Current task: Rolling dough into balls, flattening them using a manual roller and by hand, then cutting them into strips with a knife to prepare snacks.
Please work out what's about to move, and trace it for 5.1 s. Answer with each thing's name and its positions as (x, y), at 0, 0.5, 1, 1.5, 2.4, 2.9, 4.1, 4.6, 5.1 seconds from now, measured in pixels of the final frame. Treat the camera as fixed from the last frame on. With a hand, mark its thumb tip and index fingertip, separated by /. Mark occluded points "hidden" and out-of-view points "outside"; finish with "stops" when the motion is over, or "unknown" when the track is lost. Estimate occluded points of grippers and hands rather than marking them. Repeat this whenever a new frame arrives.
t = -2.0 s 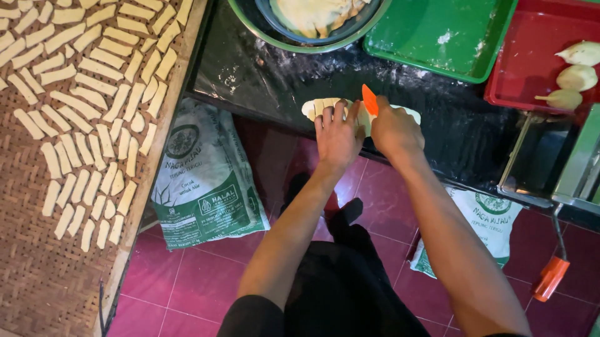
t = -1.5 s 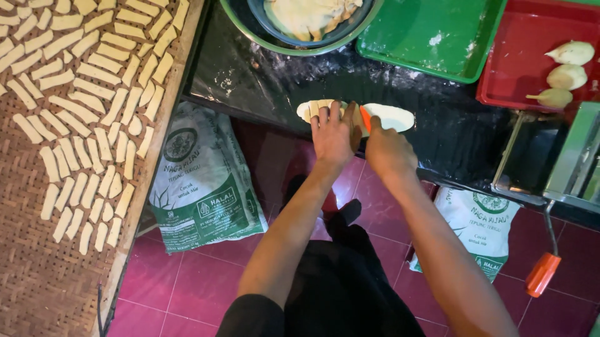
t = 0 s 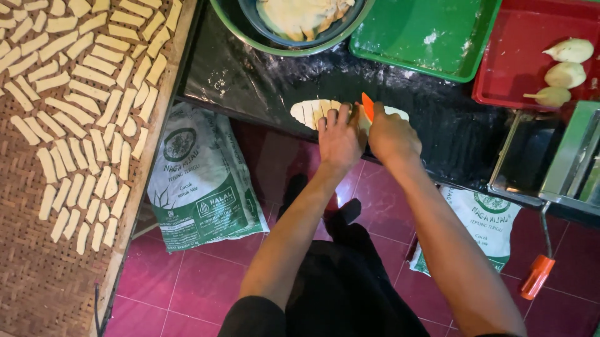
orange plastic spatula: (369, 110) (378, 140) (385, 119) (375, 110) (398, 122) (389, 120) (395, 117) (410, 158) (443, 127)
left hand: (363, 133)/(356, 113) (364, 134)/(355, 107) (365, 130)/(364, 107) (367, 133)/(362, 110) (368, 124)/(371, 107) (376, 135)/(370, 116) (383, 133)/(381, 118) (383, 132)/(385, 116) (378, 132)/(382, 121)
right hand: (384, 125)/(379, 109) (389, 158)/(390, 139) (399, 136)/(392, 120) (391, 125)/(381, 111) (411, 140)/(405, 120) (403, 136)/(395, 119) (407, 133)/(400, 115) (425, 172)/(411, 157) (440, 150)/(446, 124)

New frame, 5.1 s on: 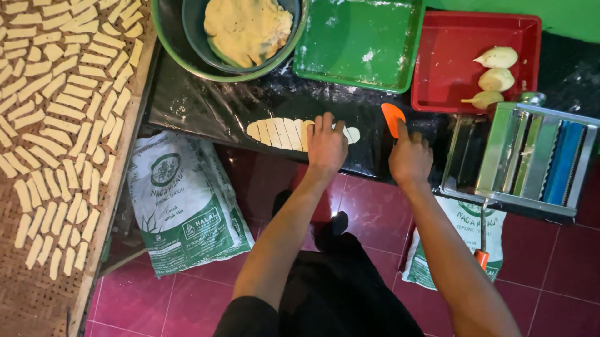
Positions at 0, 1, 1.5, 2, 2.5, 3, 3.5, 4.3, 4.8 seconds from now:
orange plastic spatula: (396, 125) (381, 142) stops
small dough end piece: (353, 135) (357, 128) (276, 136) (144, 183) (70, 219) (50, 233) (38, 240) (35, 242) (18, 258)
short dough strip: hidden (344, 125) (244, 156) (110, 221) (39, 249) (28, 255) (42, 248) hidden hidden
left hand: (340, 137)/(342, 127) (339, 123)/(340, 117) (250, 149)/(248, 143) (138, 208)/(134, 204) (78, 232)/(76, 234) (69, 239)/(67, 239) (79, 240)/(75, 240) (78, 226)/(79, 223) (62, 243)/(61, 241)
right hand: (399, 147)/(401, 122) (362, 131)/(363, 125) (283, 136)/(285, 131) (168, 174)/(167, 170) (100, 207)/(98, 203) (82, 220)/(82, 215) (74, 226)/(75, 221) (65, 228)/(67, 223) (65, 235)/(62, 229)

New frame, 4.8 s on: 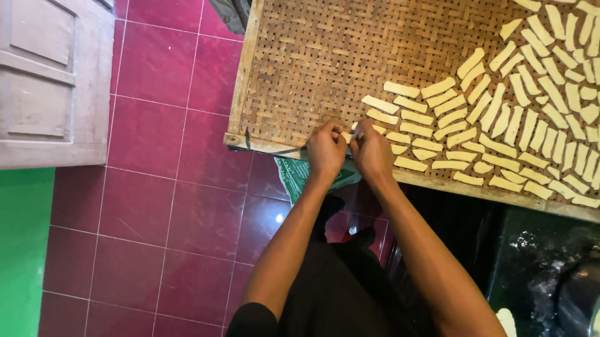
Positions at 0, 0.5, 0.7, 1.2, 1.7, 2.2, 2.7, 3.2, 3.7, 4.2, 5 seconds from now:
small dough end piece: (346, 137) (336, 224) stops
flat dough strip: hidden hidden hidden hidden hidden hidden outside outside (536, 309) (424, 183) (342, 47)
flat dough strip: hidden hidden hidden hidden outside outside (525, 336) outside (515, 329) (401, 214) (327, 70)
left hand: (338, 138)/(339, 135) (333, 143)/(331, 141) (375, 166)/(371, 164) (509, 326)/(510, 322) outside outside outside outside (531, 321)/(528, 306) (410, 191)/(410, 187) (327, 45)/(326, 49)
right hand: (353, 143)/(357, 136) (388, 151)/(382, 146) (444, 196)/(437, 191) outside outside outside outside outside (564, 336)/(566, 329) (449, 194)/(452, 191) (359, 47)/(361, 45)

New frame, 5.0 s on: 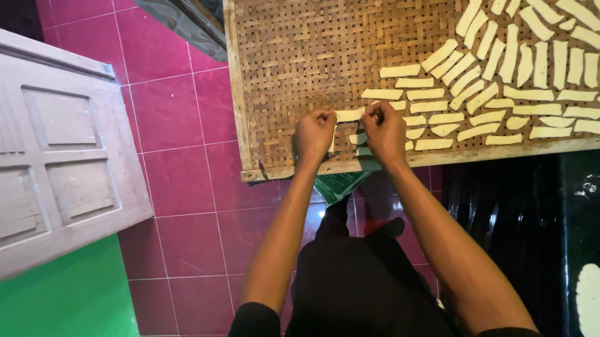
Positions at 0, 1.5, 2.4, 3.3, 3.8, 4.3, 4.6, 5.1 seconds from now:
flat dough strip: (350, 115) (345, 175) stops
flat dough strip: (332, 143) (350, 126) (343, 119) (337, 189) stops
left hand: (333, 118)/(334, 119) (339, 121)/(339, 120) (337, 126)/(334, 123) (459, 233)/(462, 235) outside outside outside outside
right hand: (365, 119)/(367, 116) (361, 128)/(359, 127) (356, 120)/(361, 118) outside outside outside outside outside

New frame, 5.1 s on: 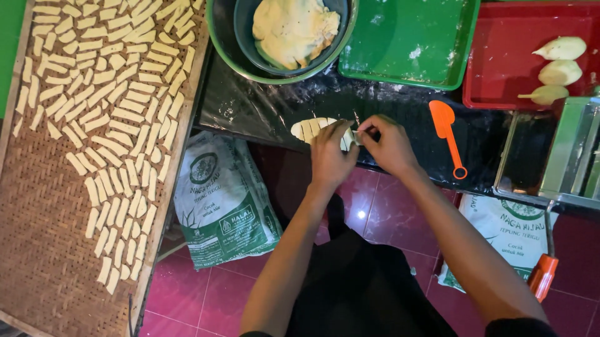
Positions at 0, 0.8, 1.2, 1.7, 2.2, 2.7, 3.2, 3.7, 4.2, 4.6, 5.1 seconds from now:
flat dough strip: (349, 138) (311, 154) (320, 163) (308, 169) (212, 203) (146, 238) hidden hidden hidden (87, 271) (119, 221)
flat dough strip: (349, 132) (349, 132) (345, 132) (298, 142) (194, 179) (131, 219) (102, 228) (99, 234) (92, 247) (98, 252) (106, 258)
left hand: (355, 146)/(354, 123) (307, 146)/(309, 142) (315, 145)/(320, 139) (300, 148)/(299, 139) (197, 191)/(195, 186) (131, 231)/(130, 229) (89, 242)/(90, 240) (82, 248)/(84, 247) (70, 267)/(73, 267) (81, 269)/(74, 268) (121, 226)/(118, 213)
right hand: (361, 137)/(362, 132) (348, 127)/(349, 124) (348, 131)/(349, 124) (300, 141)/(297, 131) (191, 176)/(189, 173) (121, 216)/(118, 213) (94, 222)/(95, 219) (93, 229)/(95, 226) (83, 242)/(88, 237) (91, 273)/(94, 271) (124, 221)/(119, 217)

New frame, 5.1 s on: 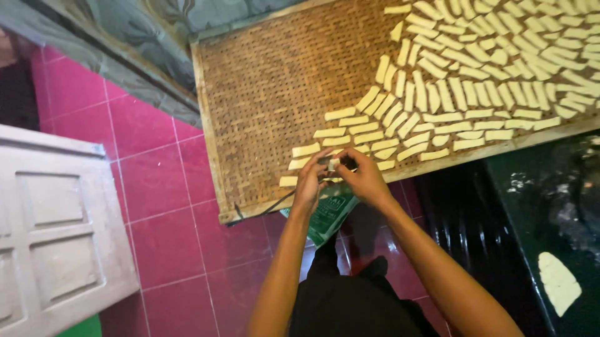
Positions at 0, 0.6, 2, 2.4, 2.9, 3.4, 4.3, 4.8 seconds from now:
flat dough strip: (334, 165) (383, 128) (344, 3) (341, 1) (345, 0) outside stops
left hand: (325, 165)/(330, 150) (372, 132)/(369, 127) (333, 1)/outside (330, 0)/outside outside (383, 42)/(387, 40) (480, 210)/(484, 210) (504, 240)/(504, 236)
right hand: (337, 170)/(336, 161) (400, 124)/(402, 120) outside outside outside (450, 31)/(446, 23) (521, 265)/(527, 262) (528, 245)/(536, 239)

